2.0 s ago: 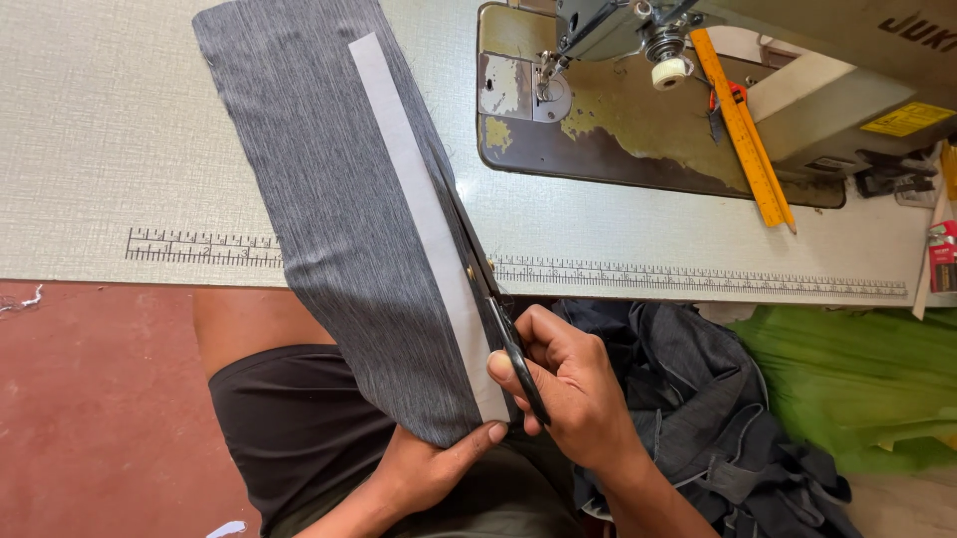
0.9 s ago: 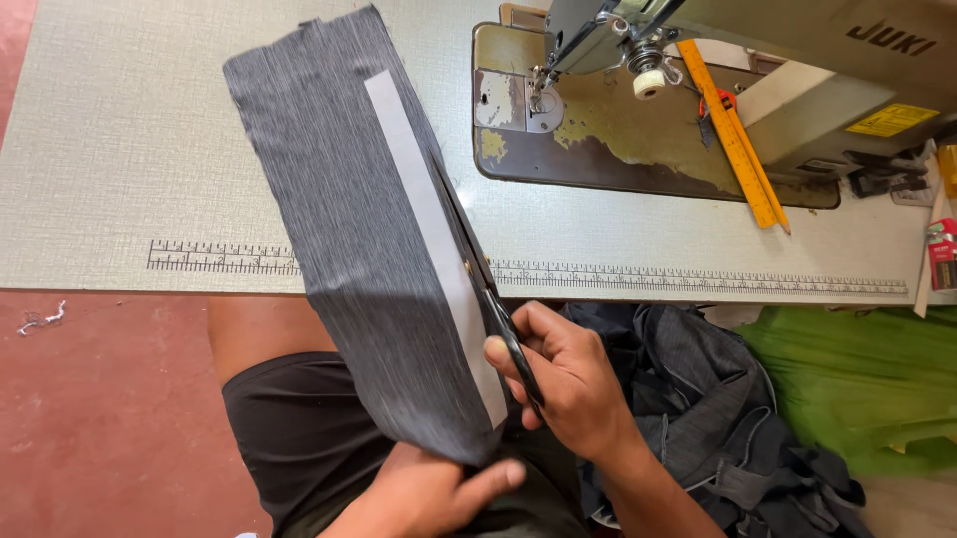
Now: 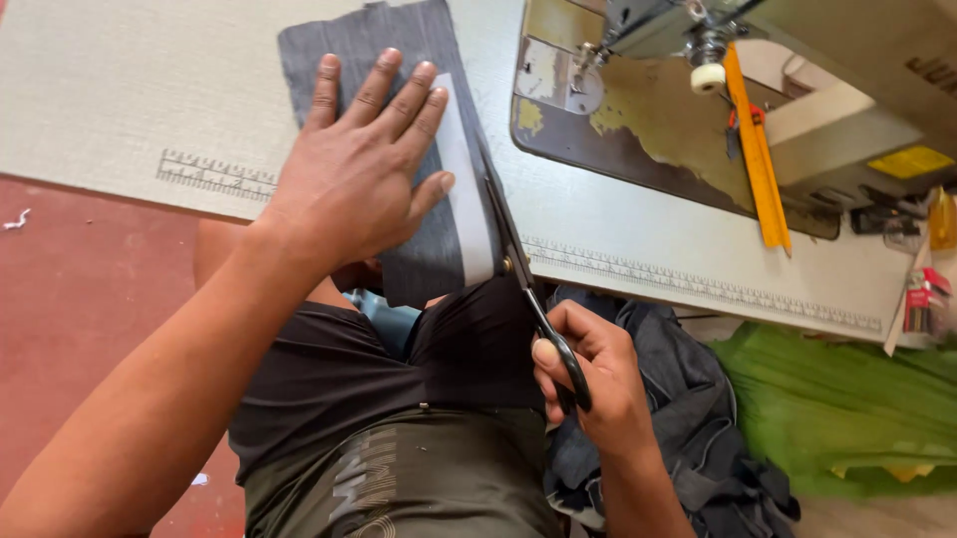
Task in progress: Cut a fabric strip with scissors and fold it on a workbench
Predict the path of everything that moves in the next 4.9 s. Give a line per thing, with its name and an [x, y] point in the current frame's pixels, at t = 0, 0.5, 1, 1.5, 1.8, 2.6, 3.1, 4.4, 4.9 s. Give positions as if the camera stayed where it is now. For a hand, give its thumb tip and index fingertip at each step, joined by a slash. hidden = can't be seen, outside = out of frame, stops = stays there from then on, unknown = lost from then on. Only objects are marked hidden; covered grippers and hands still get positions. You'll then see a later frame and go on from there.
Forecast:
black tailor scissors: [517, 266] [512, 264] [510, 264] [510, 255] [509, 251] [507, 241] [498, 213] [496, 197] [494, 209]
right hand: [535, 344]/[548, 361] [519, 346]/[542, 359] [516, 348]/[540, 364] [508, 334]/[545, 349] [508, 328]/[539, 346] [504, 313]/[536, 334] [496, 282]/[532, 307] [496, 256]/[526, 285] [486, 269]/[533, 298]

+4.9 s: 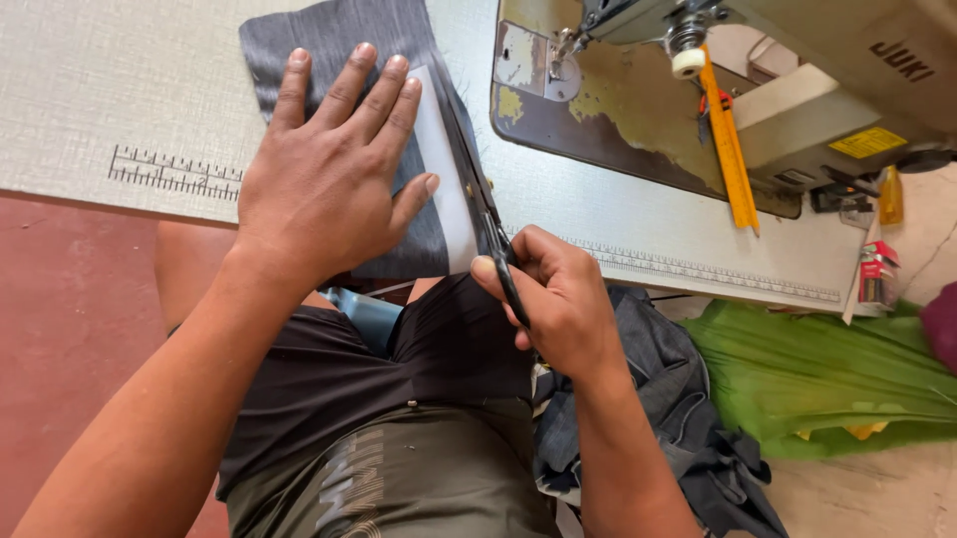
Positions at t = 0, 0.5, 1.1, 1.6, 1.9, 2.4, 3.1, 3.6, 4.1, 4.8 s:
black tailor scissors: [483, 202] [481, 195] [480, 181] [477, 157] [481, 149] [474, 111] [548, 287] [613, 348] [709, 343] [508, 330]
wide grey fabric piece: [365, 140] [365, 140] [365, 140] [365, 140] [365, 140] [365, 140] [365, 140] [316, 33] [339, 92] [358, 108]
thin grey fabric offcut: hidden hidden hidden hidden hidden hidden [478, 171] [512, 166] hidden hidden
left hand: [436, 180]/[415, 75] [432, 180]/[411, 74] [436, 185]/[415, 79] [434, 185]/[417, 79] [437, 185]/[417, 81] [442, 178]/[420, 72] [436, 177]/[393, 53] [508, 160]/[462, 5] [575, 326]/[590, 296] [390, 201]/[358, 102]
right hand: [477, 264]/[526, 291] [482, 261]/[525, 285] [471, 241]/[520, 272] [456, 203]/[517, 236] [465, 194]/[518, 231] [451, 161]/[510, 184] [537, 378]/[580, 374] [616, 441]/[615, 416] [792, 425]/[726, 382] [558, 403]/[549, 423]

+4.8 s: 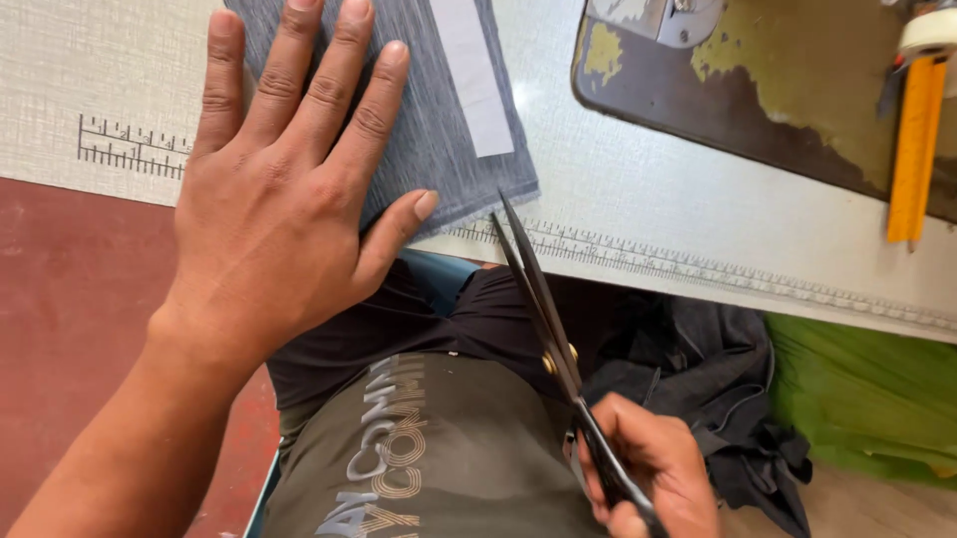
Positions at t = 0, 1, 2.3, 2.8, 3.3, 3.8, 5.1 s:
black tailor scissors: [561, 362] [522, 314] [505, 257] [493, 223] [505, 279] [502, 272] [484, 189]
wide grey fabric piece: [396, 67] [366, 65] [367, 17] [358, 4] [347, 16] outside outside
left hand: [434, 193]/[401, 46] [434, 193]/[386, 54] [452, 220]/[402, 80] [452, 237]/[406, 97] [439, 193]/[391, 64] [446, 225]/[403, 121] [444, 164]/[392, 36]
right hand: [608, 499]/[590, 470] [520, 444]/[549, 426] [502, 390]/[557, 381] [500, 348]/[544, 345] [519, 412]/[538, 406] [508, 403]/[543, 407] [478, 303]/[536, 327]

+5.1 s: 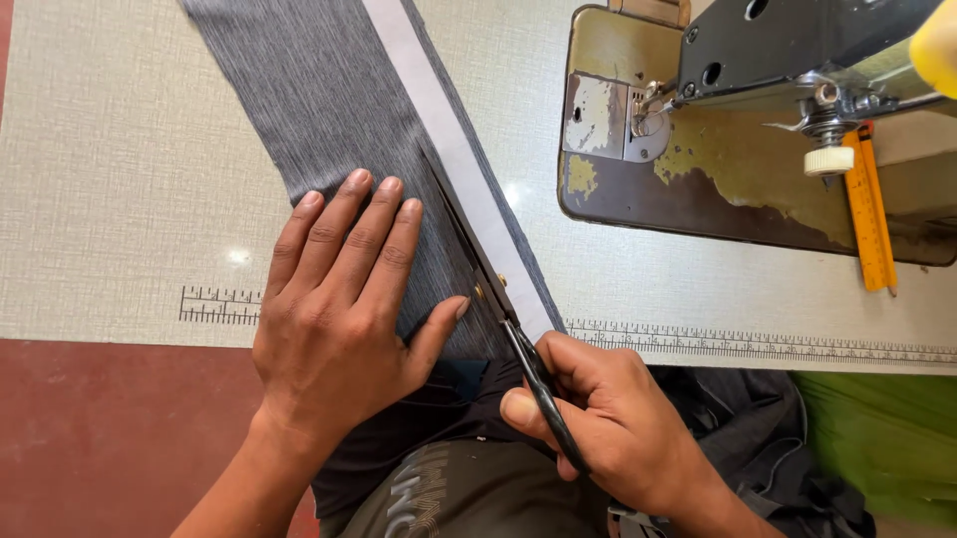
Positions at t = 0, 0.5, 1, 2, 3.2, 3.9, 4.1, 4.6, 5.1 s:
black tailor scissors: [498, 299] [483, 263] [462, 222] [421, 136] [354, 26] [371, 28] [467, 102] [545, 177] [774, 251]
wide grey fabric piece: [351, 142] [351, 142] [351, 142] [351, 142] [351, 142] [351, 142] [351, 142] [392, 180] [437, 189]
grey fabric strip with white band: hidden hidden hidden hidden [481, 221] [481, 221] [481, 221] [483, 203] [538, 146]
left hand: [465, 290]/[417, 203] [466, 292]/[418, 205] [465, 297]/[428, 211] [462, 296]/[457, 223] [468, 318]/[461, 245] [470, 339]/[459, 268] [480, 347]/[467, 277] [490, 340]/[480, 268] [615, 298]/[642, 229]
right hand: [505, 398]/[559, 415] [497, 351]/[546, 376] [472, 298]/[523, 333] [414, 178]/[470, 232] [328, 35]/[391, 115] [325, 58]/[401, 132] [472, 174]/[513, 225] [558, 298]/[624, 308] [756, 335]/[789, 326]

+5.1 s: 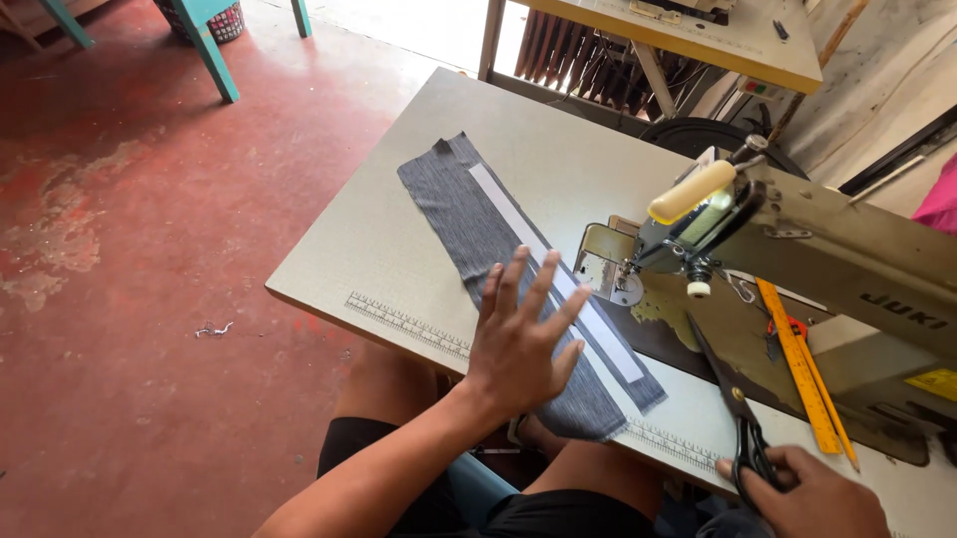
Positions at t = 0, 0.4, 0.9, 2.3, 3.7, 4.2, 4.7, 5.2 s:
black tailor scissors: [736, 400] [731, 362] hidden [734, 356] stops
wide grey fabric piece: [493, 284] [494, 283] [494, 283] [486, 343] [513, 357] [520, 306] [494, 314] [494, 314]
grey fabric strip with white band: [553, 272] [549, 266] [549, 266] [492, 294] [511, 315] [497, 309] [490, 317] [469, 311]
left hand: [580, 343]/[588, 290] [503, 463]/[494, 463] [527, 427]/[516, 427] [389, 279]/[409, 252] [354, 275]/[365, 275] [352, 250]/[370, 250] [358, 259]/[334, 255] [303, 240]/[317, 245]
right hand: [721, 463]/[759, 472] [727, 417]/[742, 389] unknown

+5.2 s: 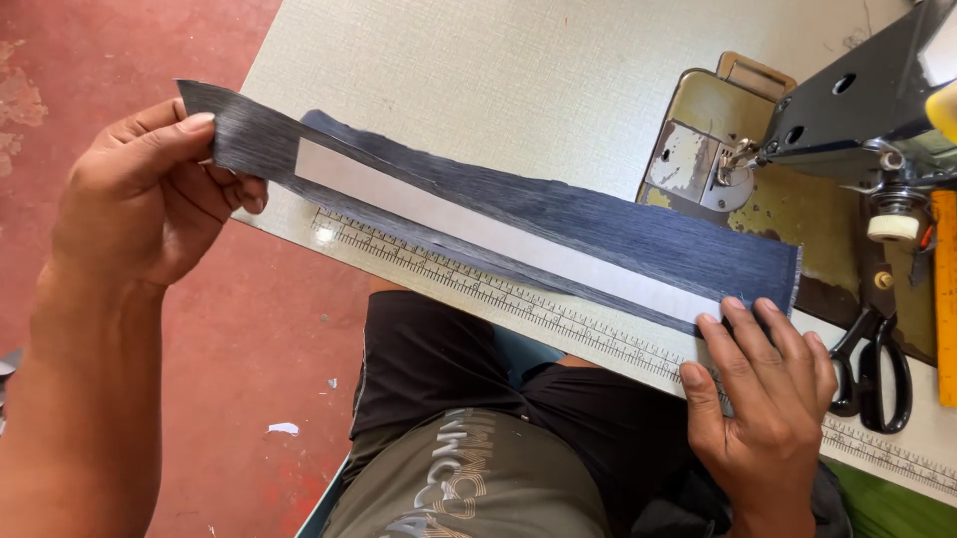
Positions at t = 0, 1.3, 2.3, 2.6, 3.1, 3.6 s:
black tailor scissors: [879, 299] [873, 295] [506, 337] [334, 356] [320, 379] [324, 365]
grey fabric strip with white band: [493, 236] [500, 245] [476, 252] [469, 261] [461, 260] [479, 255]
left hand: [211, 131]/[240, 136] [307, 236]/[246, 187] [218, 192]/[214, 151] [200, 197]/[189, 156] [202, 204]/[186, 173] [224, 208]/[207, 178]
right hand: [692, 360]/[703, 322] [851, 388]/[882, 373] unknown

